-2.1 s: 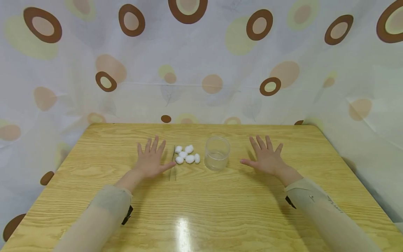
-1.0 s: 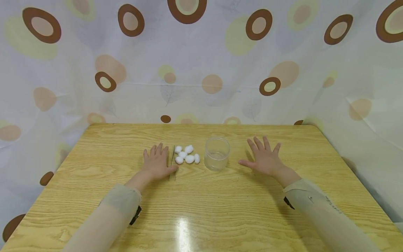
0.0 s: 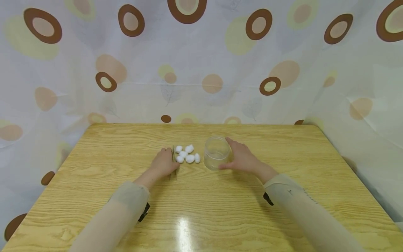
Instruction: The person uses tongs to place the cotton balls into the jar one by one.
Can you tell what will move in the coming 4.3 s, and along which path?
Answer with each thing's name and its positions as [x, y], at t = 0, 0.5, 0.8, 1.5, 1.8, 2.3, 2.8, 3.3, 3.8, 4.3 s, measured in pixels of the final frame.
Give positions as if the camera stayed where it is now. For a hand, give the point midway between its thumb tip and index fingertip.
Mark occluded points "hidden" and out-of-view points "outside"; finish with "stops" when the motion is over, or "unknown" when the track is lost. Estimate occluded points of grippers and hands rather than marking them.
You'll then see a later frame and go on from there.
metal tweezers: [173, 160] [172, 160] [171, 160] [166, 157] [164, 151] [159, 141] [156, 138] [155, 137] [159, 139] [160, 139]
left hand: [181, 155] [179, 154] [177, 155] [172, 150] [169, 146] [165, 139] [161, 136] [161, 135] [165, 138] [165, 136]

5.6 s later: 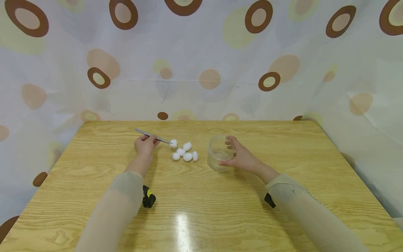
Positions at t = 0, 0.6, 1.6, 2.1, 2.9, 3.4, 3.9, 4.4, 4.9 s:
metal tweezers: [154, 137] [157, 134] [176, 130] [185, 130] [199, 131] [193, 127] [170, 123] [172, 129] [177, 131]
white cotton ball: [174, 143] [178, 139] [198, 135] [207, 136] [220, 140] [220, 166] stops
left hand: [159, 135] [163, 132] [182, 128] [190, 128] [204, 129] [197, 124] [177, 123] [178, 127] [183, 131]

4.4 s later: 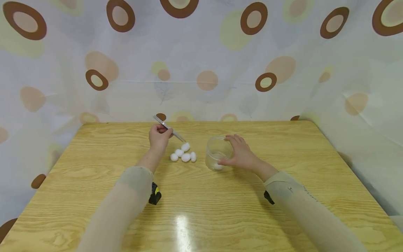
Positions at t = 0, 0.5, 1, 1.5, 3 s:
metal tweezers: [170, 130] [175, 132] [175, 134] [169, 128] [196, 125]
white cotton ball: [186, 147] [186, 147] [186, 147] [185, 143] [215, 139]
left hand: [175, 128] [181, 132] [182, 134] [177, 129] [200, 124]

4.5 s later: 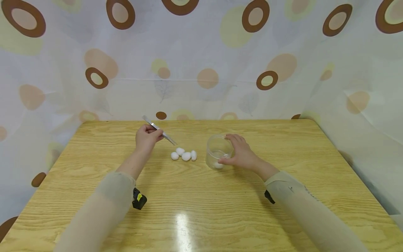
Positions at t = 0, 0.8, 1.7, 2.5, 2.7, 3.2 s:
metal tweezers: [159, 131] [162, 139] [160, 141] [167, 129] [174, 126] [188, 122]
white cotton ball: [174, 155] [175, 156] [176, 155] [188, 139] [196, 135] [211, 132]
left hand: [167, 129] [167, 138] [167, 140] [173, 128] [180, 125] [194, 121]

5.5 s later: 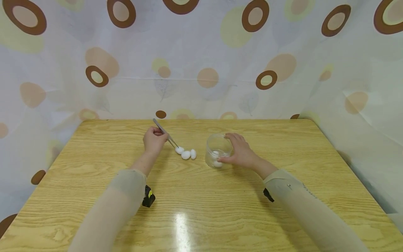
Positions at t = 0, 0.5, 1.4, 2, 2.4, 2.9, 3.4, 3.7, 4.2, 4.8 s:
metal tweezers: [166, 134] [167, 135] [163, 117] [185, 112] [201, 117] [203, 119] [181, 121] [172, 127] [173, 136] [174, 138]
white cotton ball: [179, 150] [179, 150] [183, 132] [205, 130] [219, 137] hidden hidden hidden hidden hidden
left hand: [171, 133] [173, 134] [171, 117] [192, 113] [207, 118] [208, 119] [187, 121] [178, 126] [179, 135] [180, 139]

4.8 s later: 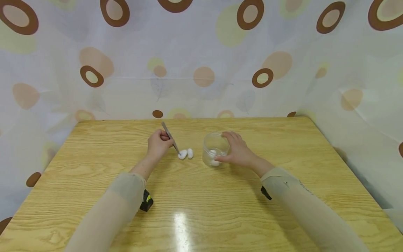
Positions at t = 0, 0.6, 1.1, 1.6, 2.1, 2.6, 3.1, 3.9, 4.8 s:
metal tweezers: [171, 138] [166, 135] [164, 131] [173, 120] [188, 116] [197, 119] [198, 121] [167, 130] [172, 137]
white cotton ball: [183, 154] [181, 150] [183, 144] [193, 134] [208, 132] [215, 135] [215, 152] stops
left hand: [177, 138] [172, 134] [171, 129] [179, 119] [194, 116] [202, 118] [203, 120] [173, 128] [177, 135]

